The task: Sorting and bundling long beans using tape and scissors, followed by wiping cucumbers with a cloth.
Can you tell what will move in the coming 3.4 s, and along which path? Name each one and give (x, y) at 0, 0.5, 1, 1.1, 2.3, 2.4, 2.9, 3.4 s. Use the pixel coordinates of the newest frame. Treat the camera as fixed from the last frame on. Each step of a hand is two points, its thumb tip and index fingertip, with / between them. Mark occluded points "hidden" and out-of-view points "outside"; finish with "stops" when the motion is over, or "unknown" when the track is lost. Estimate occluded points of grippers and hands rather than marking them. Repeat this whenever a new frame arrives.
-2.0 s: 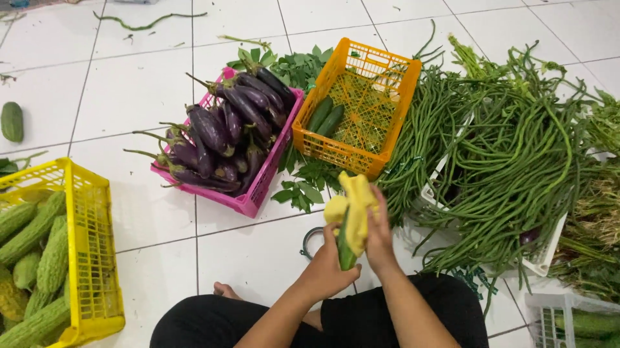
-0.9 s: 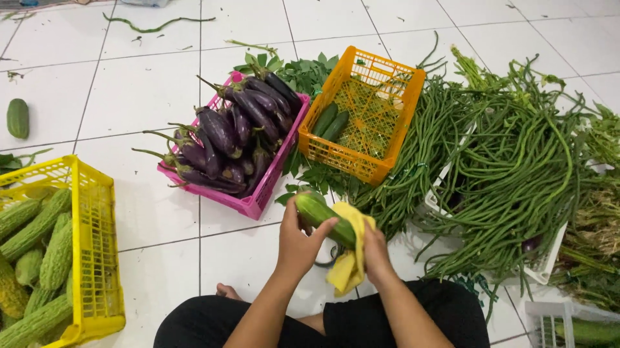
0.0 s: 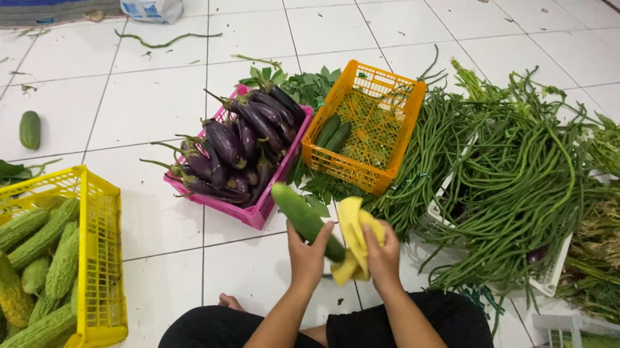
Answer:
green cucumber: (308, 222) (358, 257) (338, 251) (332, 244) (380, 264) (374, 268) (364, 265) (362, 266)
yellow cloth: (356, 238) (371, 220) (343, 207) (335, 206) (382, 215) (379, 227) (368, 231) (366, 230)
left hand: (330, 226)/(310, 214) (367, 273)/(358, 229) (327, 235)/(336, 218) (316, 229)/(326, 216) (368, 299)/(372, 249) (365, 301)/(369, 255) (356, 294)/(352, 270) (356, 291)/(354, 266)
right hand: (368, 229)/(369, 225) (375, 234)/(391, 211) (349, 247)/(361, 214) (342, 249)/(351, 215) (418, 214)/(400, 206) (418, 219)/(402, 214) (387, 218)/(380, 217) (387, 218)/(381, 216)

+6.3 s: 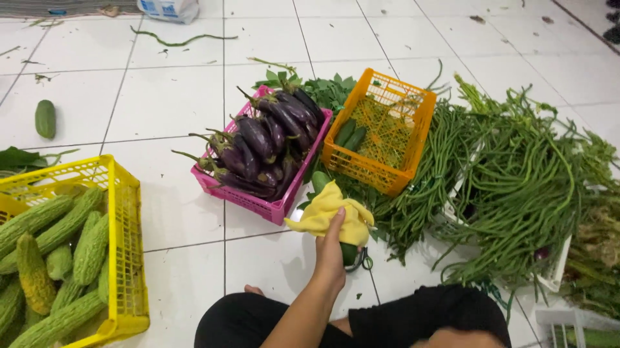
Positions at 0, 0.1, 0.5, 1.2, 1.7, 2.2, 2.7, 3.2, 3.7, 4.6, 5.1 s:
green cucumber: (334, 218) (333, 217) (353, 199) (355, 233) (320, 223) (354, 219) (348, 210) (385, 250) (366, 251) (378, 253) (375, 251)
yellow cloth: (333, 216) (331, 215) (342, 211) (368, 215) (341, 235) (360, 257) (387, 235) (397, 223) (379, 222) (387, 211) (387, 211)
left hand: (340, 210)/(347, 215) (340, 211)/(349, 213) (369, 232)/(364, 232) (359, 236)/(345, 220) (329, 205)/(321, 199) (368, 234)/(365, 223) (367, 241)/(345, 214) (388, 271)/(375, 254) (362, 276)/(354, 259) (366, 282)/(361, 267) (361, 274)/(358, 259)

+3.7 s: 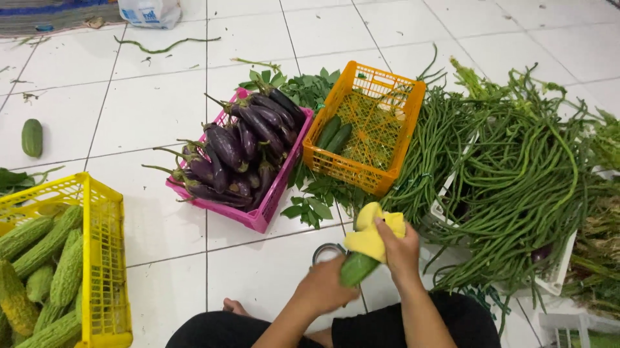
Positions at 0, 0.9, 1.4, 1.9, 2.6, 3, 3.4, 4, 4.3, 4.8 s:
green cucumber: (359, 266) (372, 268) (370, 264) (366, 263) (353, 256) (334, 236) (321, 220) (340, 255) (367, 242) (364, 254)
yellow cloth: (374, 233) (382, 221) (385, 219) (376, 218) (373, 227) (364, 240) (349, 239) (356, 237) (384, 214) (381, 221)
left hand: (354, 295)/(346, 275) (358, 303)/(354, 284) (353, 293)/(351, 275) (353, 289)/(347, 276) (333, 275)/(341, 249) (336, 251)/(318, 213) (325, 218)/(303, 204) (344, 230)/(337, 224) (370, 263)/(366, 224) (371, 276)/(349, 219)
right hand: (382, 225)/(383, 224) (404, 219)/(396, 223) (401, 224)/(393, 223) (395, 222)/(383, 223) (382, 217)/(379, 219) (374, 221)/(375, 228) (366, 229)/(358, 232) (356, 241)/(354, 230) (392, 220)/(374, 214) (393, 221)/(383, 218)

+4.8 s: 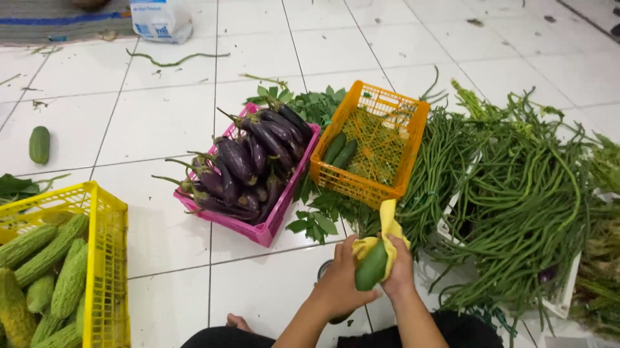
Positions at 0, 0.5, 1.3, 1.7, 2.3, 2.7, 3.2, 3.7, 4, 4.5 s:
green cucumber: (368, 271) (373, 290) (367, 279) (346, 249) (374, 276) (345, 243) (328, 251) (387, 258) (389, 252) (391, 301)
yellow cloth: (385, 238) (397, 240) (387, 231) (337, 247) (375, 233) (369, 249) (343, 265) (382, 250) (421, 243) (416, 260)
left hand: (376, 294)/(354, 236) (379, 301)/(375, 308) (374, 301)/(367, 281) (344, 253)/(349, 235) (372, 320)/(375, 250) (332, 250)/(337, 232) (317, 235)/(324, 231) (388, 280)/(372, 247) (391, 283)/(365, 235) (378, 341)/(371, 334)
right hand: (397, 238)/(386, 235) (416, 243)/(401, 235) (405, 232)/(391, 226) (360, 253)/(361, 223) (399, 232)/(393, 226) (389, 240)/(380, 236) (354, 266)/(343, 262) (382, 253)/(366, 242) (405, 248)/(387, 234) (435, 254)/(420, 239)

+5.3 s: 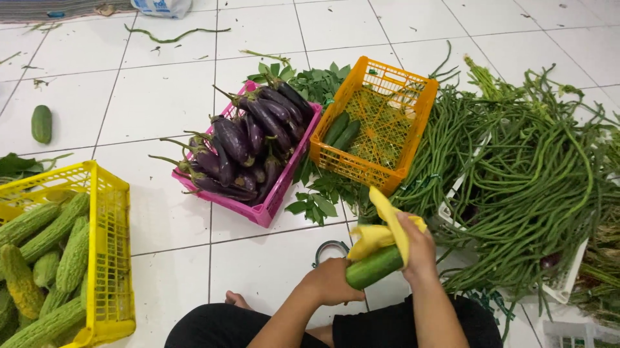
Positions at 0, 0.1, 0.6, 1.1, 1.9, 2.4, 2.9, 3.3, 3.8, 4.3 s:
green cucumber: (372, 269) (369, 268) (367, 263) (387, 257) (312, 220) (341, 232) (380, 261) (364, 260) (360, 265) (358, 266)
yellow cloth: (386, 229) (383, 233) (385, 232) (406, 219) (348, 237) (352, 242) (395, 222) (377, 233) (377, 240) (372, 236)
left hand: (357, 300)/(352, 284) (352, 297)/(347, 280) (347, 282)/(345, 268) (370, 289)/(362, 269) (315, 213)/(304, 206) (344, 228)/(324, 199) (390, 286)/(378, 222) (365, 285)/(356, 264) (347, 289)/(348, 270) (345, 292)/(346, 273)
right hand: (404, 222)/(402, 218) (397, 221)/(397, 220) (399, 219)/(398, 217) (425, 221)/(407, 212) (368, 231)/(355, 221) (363, 236)/(357, 215) (420, 226)/(402, 204) (381, 225)/(385, 219) (376, 233)/(379, 233) (373, 230)/(375, 229)

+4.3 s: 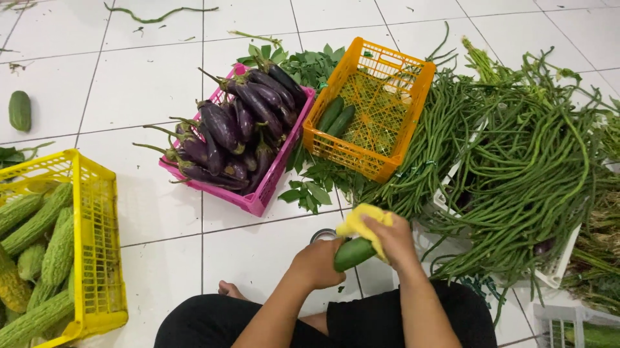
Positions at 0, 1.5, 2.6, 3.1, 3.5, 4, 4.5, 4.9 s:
green cucumber: (353, 254) (341, 234) (349, 255) (354, 219) (315, 202) (336, 204) (378, 250) (364, 254)
yellow cloth: (366, 224) (348, 195) (356, 202) (385, 203) (349, 220) (349, 233) (385, 210) (366, 222)
left hand: (339, 281)/(340, 262) (357, 240)/(337, 208) (371, 254)/(351, 220) (313, 211)/(339, 204) (320, 210)/(310, 195) (337, 217)/(331, 200) (381, 283)/(370, 252) (362, 280)/(355, 264)
right hand: (368, 219)/(370, 217) (363, 219)/(366, 199) (361, 218)/(381, 190) (404, 201)/(396, 200) (356, 227)/(354, 210) (350, 238)/(355, 210) (424, 215)/(410, 207) (390, 208)/(384, 218)

